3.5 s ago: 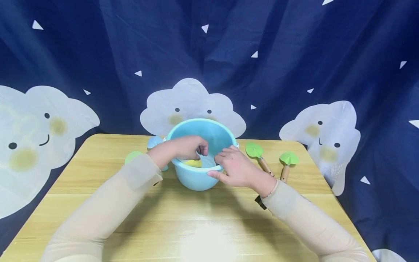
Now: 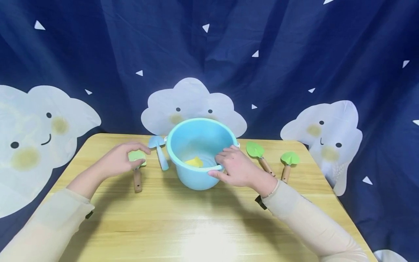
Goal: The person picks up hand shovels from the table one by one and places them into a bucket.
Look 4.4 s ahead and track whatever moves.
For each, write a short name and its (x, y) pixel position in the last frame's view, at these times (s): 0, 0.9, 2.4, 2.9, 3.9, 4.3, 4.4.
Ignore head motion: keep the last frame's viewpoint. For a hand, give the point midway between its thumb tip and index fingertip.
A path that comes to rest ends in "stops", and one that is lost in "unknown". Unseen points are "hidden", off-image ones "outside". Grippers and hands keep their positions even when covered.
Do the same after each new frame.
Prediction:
left hand: (145, 158) (140, 173) (136, 184) (137, 186) (136, 186) (140, 185) (140, 185)

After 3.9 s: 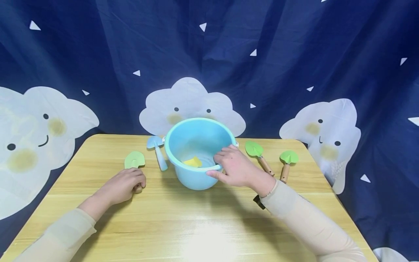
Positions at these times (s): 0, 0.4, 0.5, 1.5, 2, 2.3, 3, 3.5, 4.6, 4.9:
light green shovel with wooden handle: (136, 168) (136, 169) (136, 169) (137, 170) (139, 172) (142, 173) (142, 172) (142, 169) (145, 171) (146, 172)
left hand: (135, 186) (138, 186) (139, 186) (139, 184) (142, 182) (144, 179) (147, 176) (145, 172) (147, 167) (147, 166)

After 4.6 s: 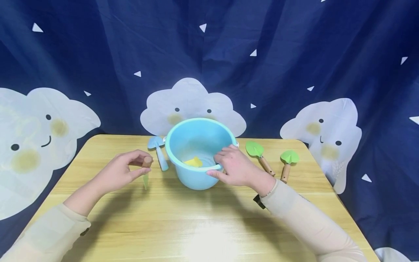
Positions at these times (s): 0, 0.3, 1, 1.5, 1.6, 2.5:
light green shovel with wooden handle: (146, 171) (147, 172) (149, 172) (149, 163) (149, 162) (149, 150)
left hand: (148, 167) (148, 166) (147, 165) (149, 155) (148, 153) (146, 136)

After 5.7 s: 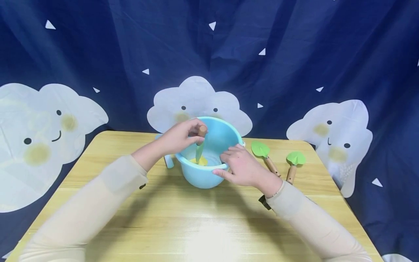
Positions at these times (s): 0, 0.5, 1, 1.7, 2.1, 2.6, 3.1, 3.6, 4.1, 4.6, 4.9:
light green shovel with wooden handle: (200, 145) (199, 147) (198, 150) (197, 152) (199, 155) (204, 160) (204, 161) (204, 162) (202, 162) stops
left hand: (202, 137) (203, 141) (203, 144) (202, 150) (200, 156) (202, 162) (202, 163) (200, 164) (200, 164) (201, 163) (202, 159)

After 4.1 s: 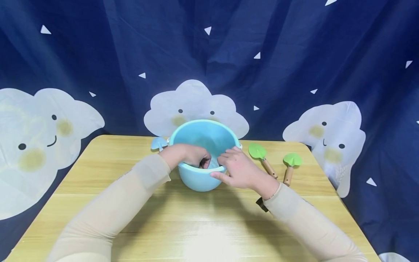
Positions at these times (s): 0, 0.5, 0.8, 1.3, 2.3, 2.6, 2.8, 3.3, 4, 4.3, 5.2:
left hand: (198, 167) (198, 165) (200, 162) (198, 145) (174, 130) (165, 129) (162, 133) (161, 145) (163, 158) (163, 159) (164, 165)

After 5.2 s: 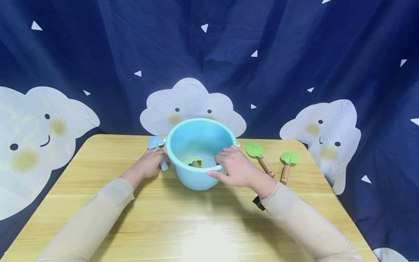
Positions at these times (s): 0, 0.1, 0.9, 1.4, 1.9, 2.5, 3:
light blue toy shovel: (160, 154) (160, 154) (159, 156) (158, 158) (159, 160) stops

